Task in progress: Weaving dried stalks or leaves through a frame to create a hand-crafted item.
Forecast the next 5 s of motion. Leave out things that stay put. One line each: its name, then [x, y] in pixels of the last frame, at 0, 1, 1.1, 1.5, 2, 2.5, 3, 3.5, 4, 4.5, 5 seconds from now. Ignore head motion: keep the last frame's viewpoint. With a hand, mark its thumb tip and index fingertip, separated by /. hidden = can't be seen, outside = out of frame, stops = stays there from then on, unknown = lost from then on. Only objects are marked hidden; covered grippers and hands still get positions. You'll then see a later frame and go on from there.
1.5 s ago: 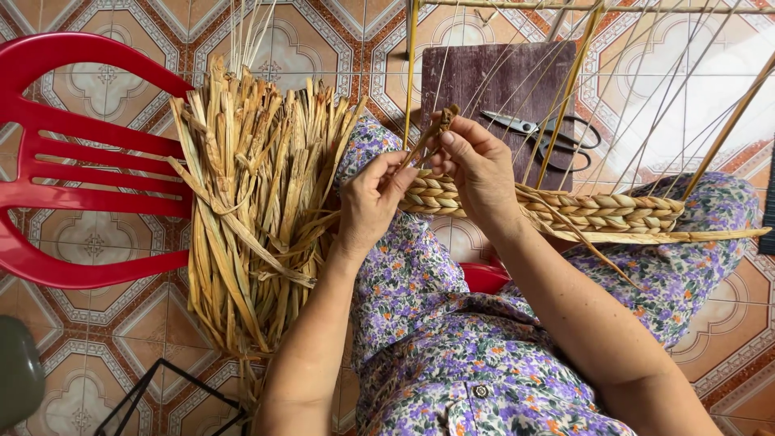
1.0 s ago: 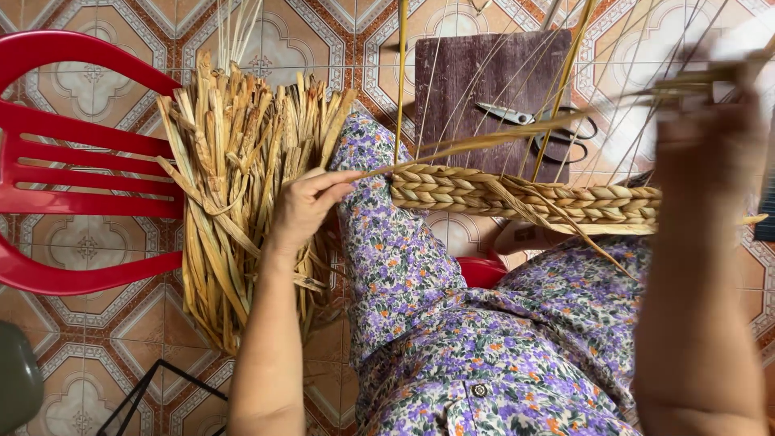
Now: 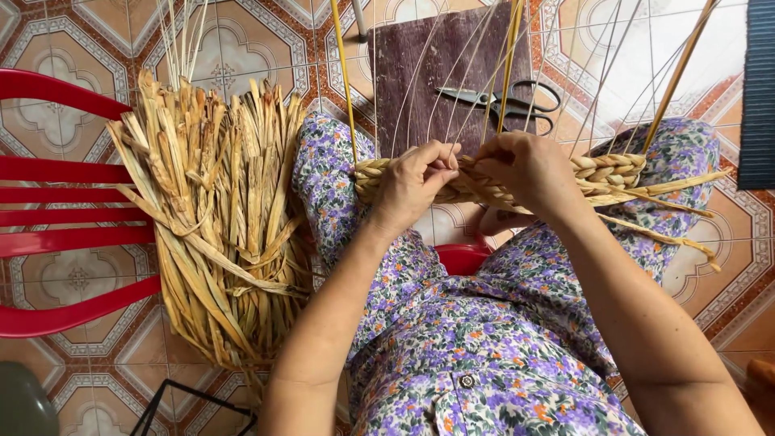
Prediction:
long dried stalk: [569, 208] [611, 130] [600, 122] [587, 55] [603, 190] [615, 170] [629, 163] [480, 72] [493, 72] [502, 73] [517, 98]
left hand: [453, 170]/[449, 160] [479, 163]/[473, 163] [473, 159]/[466, 158] [462, 152]/[463, 149] [480, 155]/[480, 157] [474, 143]/[475, 129] [493, 172]/[490, 167] [486, 169]/[476, 166] [486, 150]/[476, 153] [486, 149]/[484, 147] [482, 148]/[488, 145]
right hand: [483, 165]/[482, 156] [511, 156]/[508, 147] [496, 159]/[493, 153] [546, 122]/[534, 125] [532, 177]/[537, 166] [505, 183]/[511, 163] [512, 173]/[512, 161] [492, 139]/[497, 130] [499, 188]/[497, 179] [529, 149]/[513, 142] [522, 163]/[522, 158]

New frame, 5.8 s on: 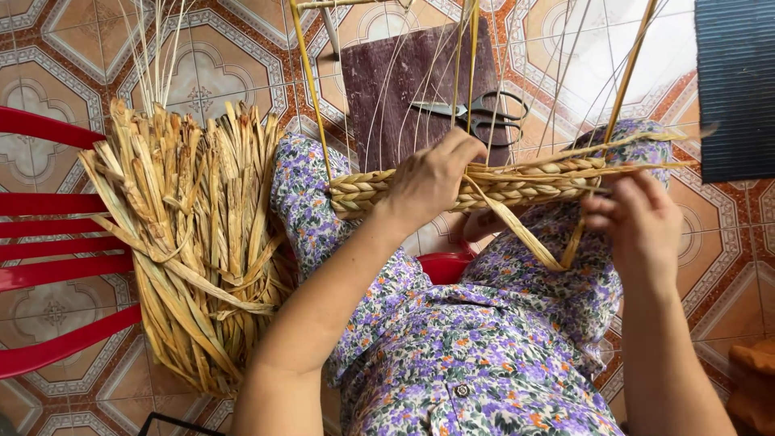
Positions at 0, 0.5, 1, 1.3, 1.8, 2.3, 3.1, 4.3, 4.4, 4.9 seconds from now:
long dried stalk: [569, 155] [582, 155] [581, 156] [553, 160] [553, 134] [548, 232] [585, 202] [575, 142] [558, 243] [559, 244]
left hand: [462, 152]/[475, 149] [452, 156]/[450, 151] [460, 160]/[480, 145] [477, 178]/[481, 165] [468, 166]/[471, 156] [486, 165]/[491, 163] [479, 148]/[483, 141] [495, 168]/[494, 164] [495, 168]/[496, 164] [483, 146]/[484, 135]
right hand: [625, 182]/[622, 170] [484, 168]/[480, 158] [488, 204]/[502, 186] [557, 159]/[554, 150] [506, 122]/[507, 121] [532, 169]/[531, 136] [515, 202]/[512, 185] [551, 162]/[543, 156] [535, 173]/[534, 161] [575, 171]/[580, 167]

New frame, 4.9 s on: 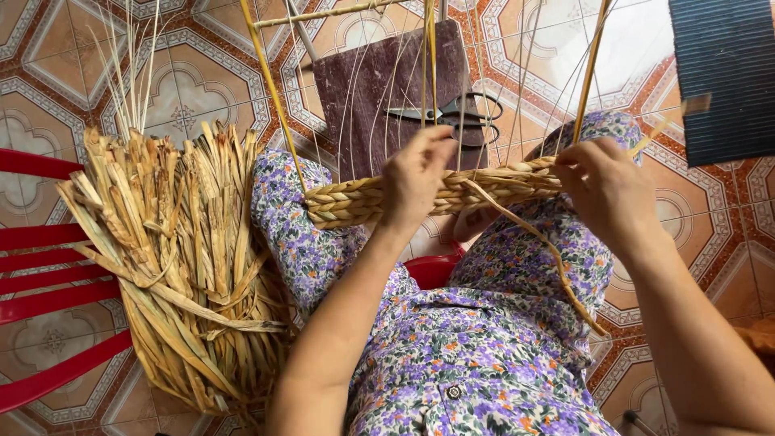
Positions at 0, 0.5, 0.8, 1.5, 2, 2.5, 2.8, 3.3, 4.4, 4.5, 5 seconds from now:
weaving frame with braided panel: [446, 193] [449, 194] [446, 194] [443, 192] [442, 193] [437, 196] [432, 195] [431, 194] [434, 196] [433, 198] [428, 201]
long dried stalk: [545, 242] [537, 164] [529, 75] [562, 204] [596, 176] [597, 179] [552, 137] [573, 107] [598, 195] [600, 172] [568, 110]
left hand: [462, 149]/[463, 139] [487, 171]/[487, 164] [482, 168]/[479, 164] [491, 167]/[500, 160] [505, 154]/[490, 127] [509, 169]/[505, 169] [491, 160]/[490, 154] [502, 158]/[501, 152] [514, 160]/[509, 148] [526, 171]/[519, 160] [508, 154]/[508, 153]
right hand: [555, 168]/[560, 164] [521, 168]/[523, 161] [506, 156]/[506, 147] [525, 171]/[528, 155] [511, 202]/[523, 192] [533, 170]/[529, 155] [522, 158]/[518, 156] [564, 156]/[551, 162] [546, 178]/[547, 171] [546, 166]/[542, 160] [560, 142]/[550, 143]

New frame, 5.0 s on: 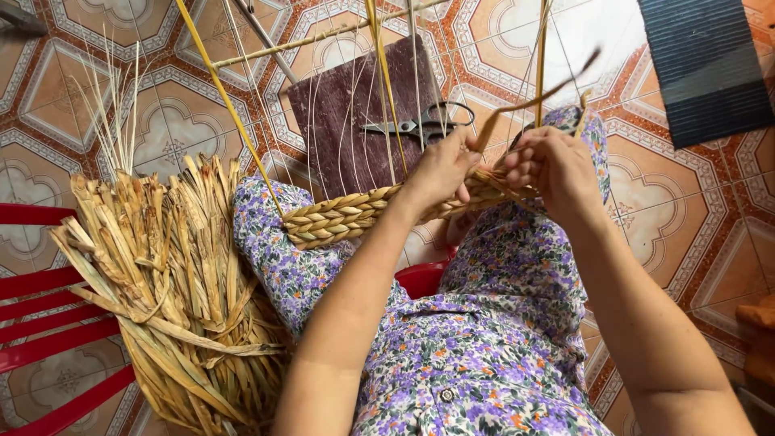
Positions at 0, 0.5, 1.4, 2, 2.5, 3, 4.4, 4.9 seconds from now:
weaving frame with braided panel: [407, 206] [407, 203] [409, 201] [406, 204] [404, 203] [423, 200] [412, 198] [412, 198]
long dried stalk: [533, 102] [531, 202] [541, 153] [623, 91] [534, 214] [537, 202] [566, 194] [566, 194]
thick dried stalk: hidden hidden hidden hidden hidden hidden [428, 170] [533, 185]
left hand: [480, 152]/[480, 151] [481, 145]/[481, 142] [508, 163]/[503, 152] [487, 157]/[493, 144] [504, 154]/[500, 152] [522, 143]/[520, 143] [425, 191]/[417, 167] [464, 186]/[464, 179]
right hand: [527, 135]/[518, 137] [531, 161]/[546, 157] [520, 144]/[521, 140] [514, 142]/[514, 143] [534, 157]/[523, 158] [525, 163]/[531, 152] [493, 145]/[496, 139] [689, 142]/[689, 124]

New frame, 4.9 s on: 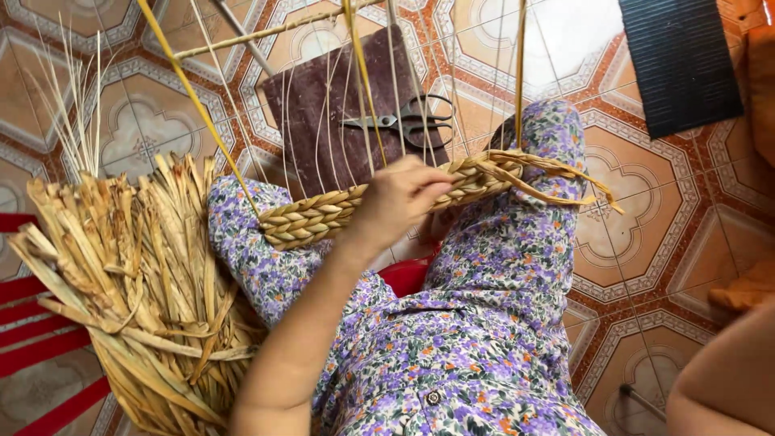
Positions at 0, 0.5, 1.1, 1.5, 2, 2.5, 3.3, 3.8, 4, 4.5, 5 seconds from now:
thick dried stalk: [517, 183] [622, 193] [623, 154] [607, 154] [527, 182] [557, 209] [563, 89] [502, 72] [527, 77] [553, 76] [582, 137]
left hand: [448, 186]/[448, 180] [481, 155]/[477, 151] [486, 142]/[478, 135] [500, 151]/[491, 149] [482, 144]/[480, 140] [483, 138]/[473, 123] [510, 157]/[503, 156] [499, 135]/[500, 132] [503, 137]/[497, 139] [496, 129]/[493, 117] [517, 159]/[516, 160]
right hand: [669, 141]/[668, 122] [511, 151]/[517, 141] [513, 156]/[517, 150] [517, 151]/[509, 141] [528, 126]/[515, 127] [524, 159]/[526, 151] [526, 127]/[536, 125] [513, 101]/[500, 76] [535, 110]/[525, 100] [554, 119]/[552, 127] [591, 118]/[585, 123]

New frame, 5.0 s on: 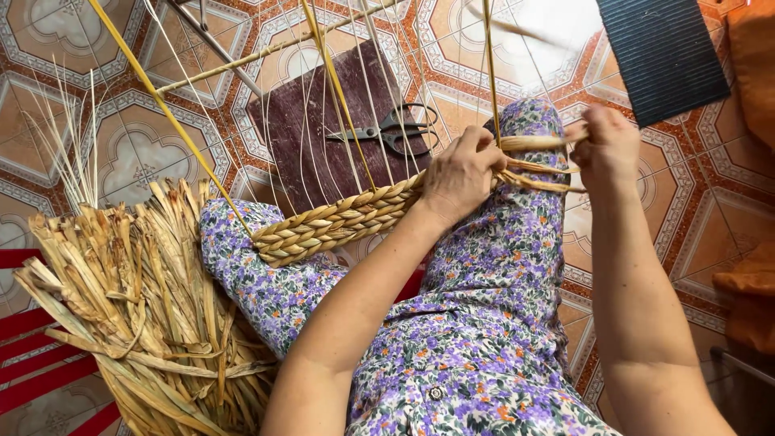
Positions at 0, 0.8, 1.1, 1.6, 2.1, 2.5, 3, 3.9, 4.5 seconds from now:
thick dried stalk: [569, 136] [451, 69] [451, 66] [448, 71] [451, 68] [505, 67] [425, 100] [402, 121] [371, 195]
left hand: [503, 161]/[502, 162] [500, 134]/[495, 132] [499, 136]/[498, 133] [489, 143]/[501, 134] [481, 124]/[472, 122] [482, 156]/[465, 136] [467, 139]/[467, 147] [459, 165]/[448, 149] [361, 212]/[356, 201]
right hand: [576, 117]/[571, 122] [485, 174]/[505, 153] [515, 151]/[515, 148] [499, 140]/[503, 136] [487, 147]/[490, 125] [501, 153]/[497, 130] [481, 139]/[480, 129] [484, 132]/[489, 126] [470, 155]/[460, 140]

